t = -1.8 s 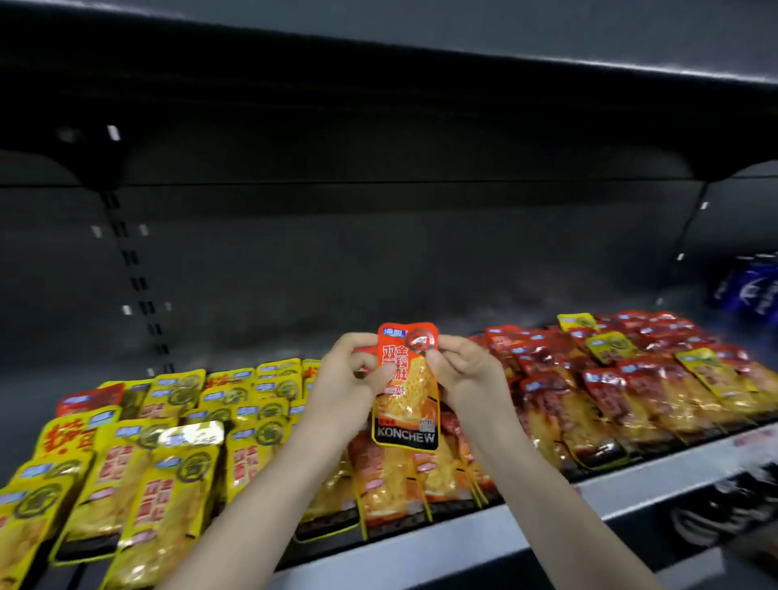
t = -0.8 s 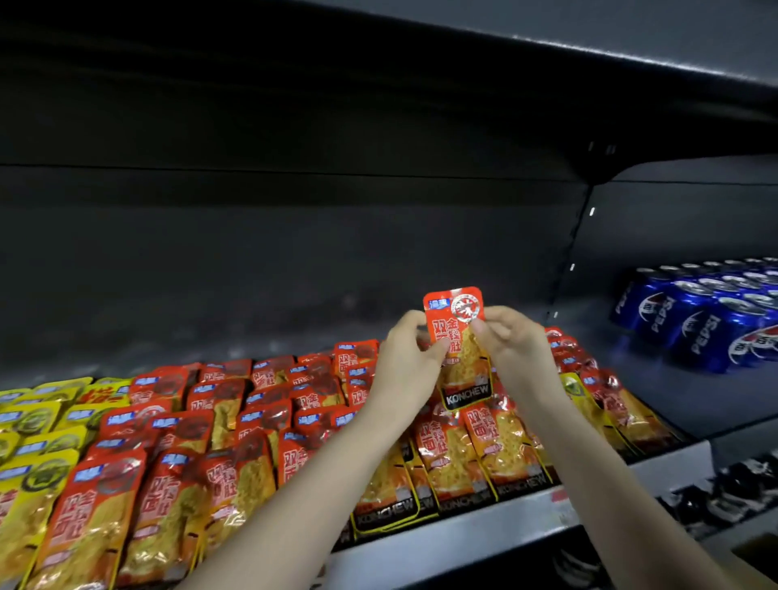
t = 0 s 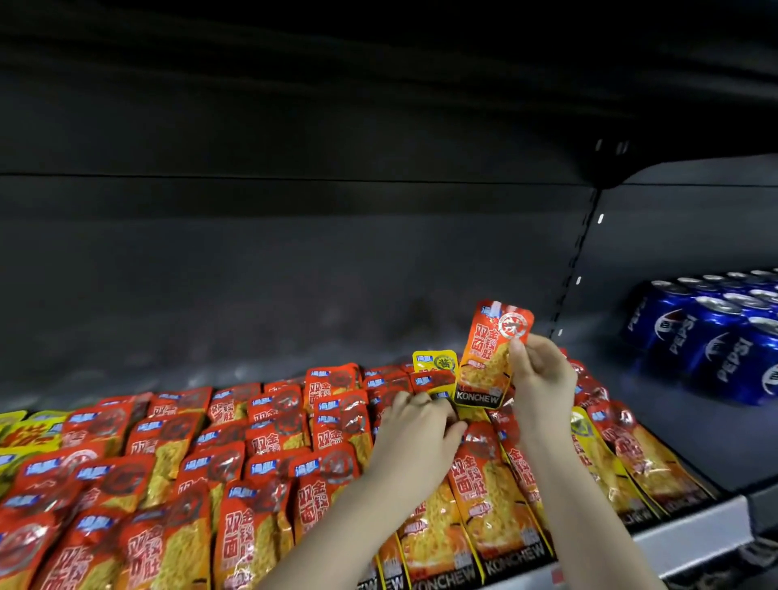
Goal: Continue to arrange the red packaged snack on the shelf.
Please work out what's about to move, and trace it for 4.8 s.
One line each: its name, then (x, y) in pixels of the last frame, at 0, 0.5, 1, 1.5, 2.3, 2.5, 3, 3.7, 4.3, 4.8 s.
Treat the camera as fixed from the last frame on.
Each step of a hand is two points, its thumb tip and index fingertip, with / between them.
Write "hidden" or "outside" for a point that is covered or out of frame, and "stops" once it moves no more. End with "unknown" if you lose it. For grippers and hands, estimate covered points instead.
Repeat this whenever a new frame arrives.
red KONCHEW snack packet: (491, 354) (495, 374) (490, 378) (484, 383) (464, 386) (437, 394) (422, 399) (426, 426) stops
yellow KONCHEW snack packet: (464, 410) hidden hidden hidden hidden hidden hidden hidden hidden (489, 368)
left hand: (461, 413)/(451, 410) (467, 421)/(462, 423) (464, 405)/(456, 427) (459, 400)/(471, 422) (466, 420)/(475, 405) (460, 421)/(468, 405) (457, 420)/(466, 403) (458, 421)/(468, 403) (456, 423)/(470, 408) (454, 424)/(469, 409)
right hand: (514, 337)/(506, 344) (510, 342)/(503, 352) (518, 345)/(511, 347) (517, 344)/(508, 348) (490, 358)/(489, 351) (476, 381)/(471, 359) (481, 394)/(467, 388) (490, 401)/(485, 408) (475, 407)/(452, 399) (520, 350)/(516, 365)

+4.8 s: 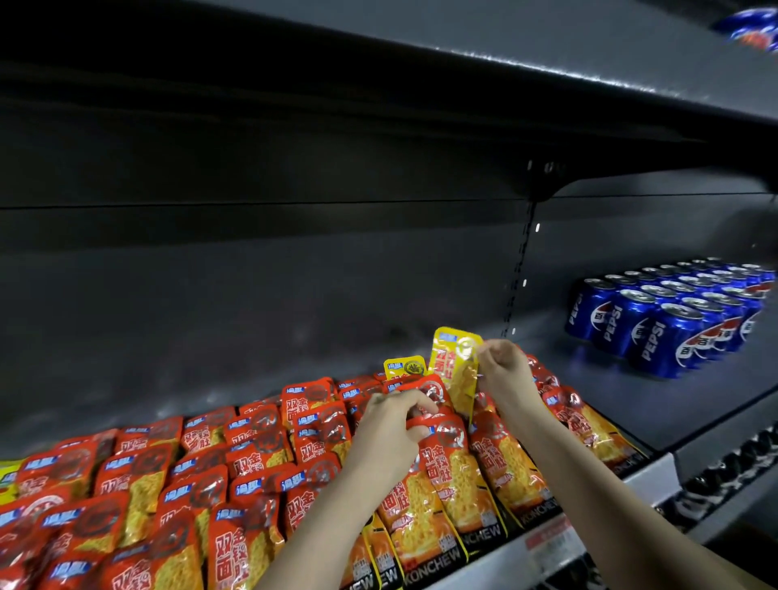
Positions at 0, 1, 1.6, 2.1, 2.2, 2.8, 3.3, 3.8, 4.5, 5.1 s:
yellow KONCHEW snack packet: (456, 369) (494, 481) (488, 463) (487, 471) (483, 472) (502, 481) (502, 480) (498, 483) (459, 477) (450, 470)
left hand: (430, 422)/(442, 406) (405, 407)/(422, 390) (402, 405)/(422, 394) (391, 402)/(409, 373) (389, 403)/(406, 376) (401, 405)/(416, 395) (421, 422)/(419, 422) (409, 399)/(412, 400) outside/(416, 560) (417, 493)/(397, 447)
right hand: (481, 349)/(479, 362) (444, 424)/(444, 417) (450, 410)/(445, 419) (440, 410)/(419, 398) (442, 410)/(420, 399) (459, 413)/(444, 410) (454, 419)/(445, 412) (453, 418)/(433, 414) (452, 404)/(430, 403) (450, 409)/(435, 395)

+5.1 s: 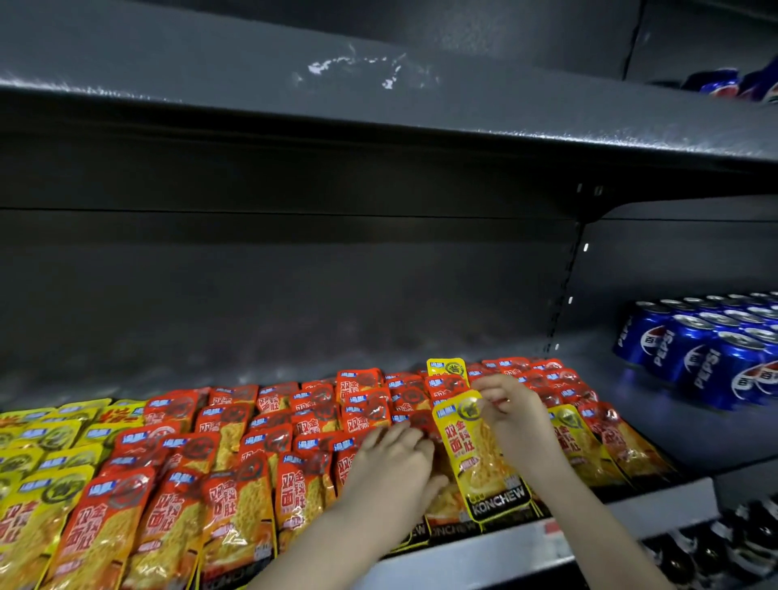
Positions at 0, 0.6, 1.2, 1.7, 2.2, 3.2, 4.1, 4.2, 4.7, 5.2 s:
yellow KONCHEW snack packet: (479, 455) (320, 419) (1, 468) outside outside outside outside outside outside outside
left hand: (447, 467)/(433, 429) (297, 416)/(289, 422) outside outside outside (5, 465)/(31, 429) (7, 471)/(2, 454) (5, 468)/(10, 443) outside outside
right hand: (483, 402)/(470, 388) (339, 378)/(333, 382) (23, 439)/outside outside outside outside outside outside outside outside

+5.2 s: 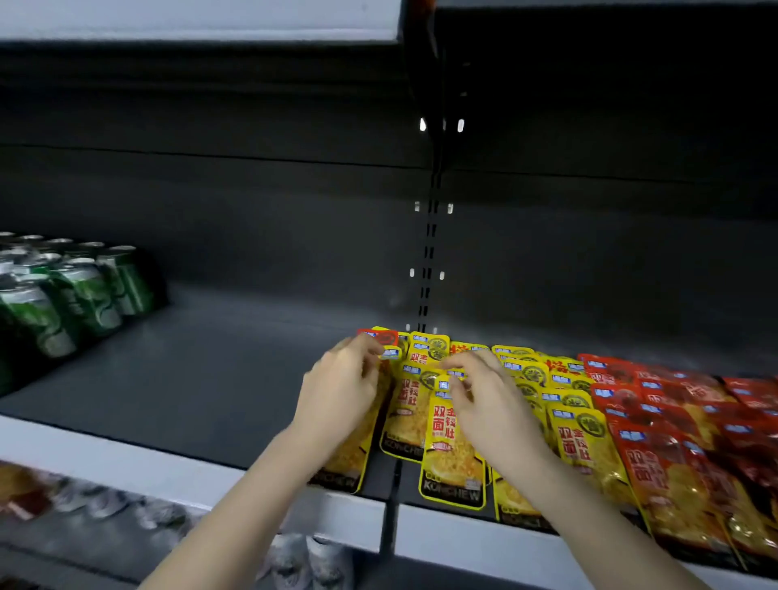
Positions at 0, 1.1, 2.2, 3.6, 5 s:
red KONCHEW snack packet: (381, 338) (382, 336) (462, 293) outside outside
left hand: (367, 363)/(382, 348) (354, 345)/(369, 328) (447, 307)/(449, 274) outside outside
right hand: (448, 376)/(438, 363) (393, 342)/(396, 327) (452, 303)/(476, 240) outside outside

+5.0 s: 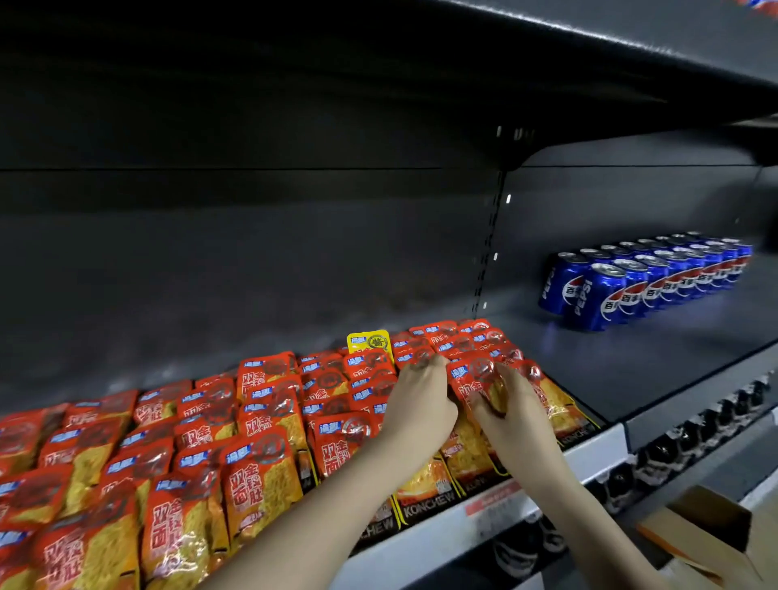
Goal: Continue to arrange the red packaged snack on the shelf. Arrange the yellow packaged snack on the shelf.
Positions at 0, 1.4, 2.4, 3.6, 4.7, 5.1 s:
yellow KONCHEW snack packet: (498, 399) (418, 345) (387, 328) (382, 472) stops
left hand: (428, 391)/(444, 357) (375, 313)/(388, 300) (331, 311)/(337, 297) (435, 384)/(446, 356) (469, 363)/(468, 379) (482, 364)/(479, 371)
right hand: (468, 393)/(491, 357) (485, 401)/(502, 373) (480, 377)/(483, 363) (477, 373)/(463, 363) (485, 377)/(487, 374) (495, 381)/(492, 368)

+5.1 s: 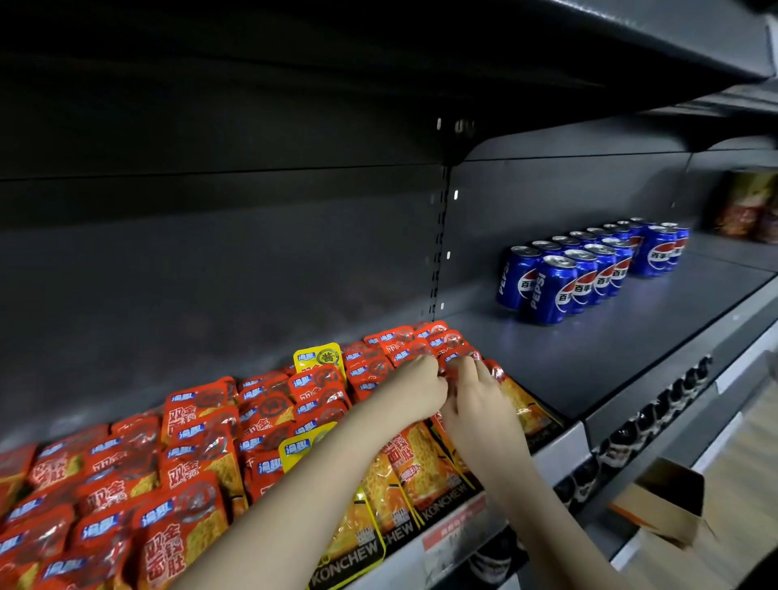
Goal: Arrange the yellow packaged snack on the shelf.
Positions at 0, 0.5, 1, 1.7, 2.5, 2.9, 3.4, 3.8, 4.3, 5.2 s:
red KONCHEW snack packet: (445, 401) (458, 421) (452, 425) (456, 429) (456, 429) (456, 429) (456, 429) hidden hidden hidden
yellow KONCHEW snack packet: (334, 511) (334, 511) (334, 511) (334, 511) (333, 495) (332, 481) (145, 495) outside outside outside
left hand: (438, 373)/(436, 379) (418, 381)/(443, 376) (423, 379)/(417, 345) (455, 435)/(438, 391) (301, 464)/(285, 408) (308, 465)/(289, 417) (109, 469)/(98, 431) outside outside outside
right hand: (453, 390)/(449, 375) (474, 379)/(460, 360) (479, 392)/(453, 375) (464, 387)/(452, 384) (321, 491)/(327, 446) (323, 469)/(327, 430) (159, 457)/(162, 425) outside outside outside

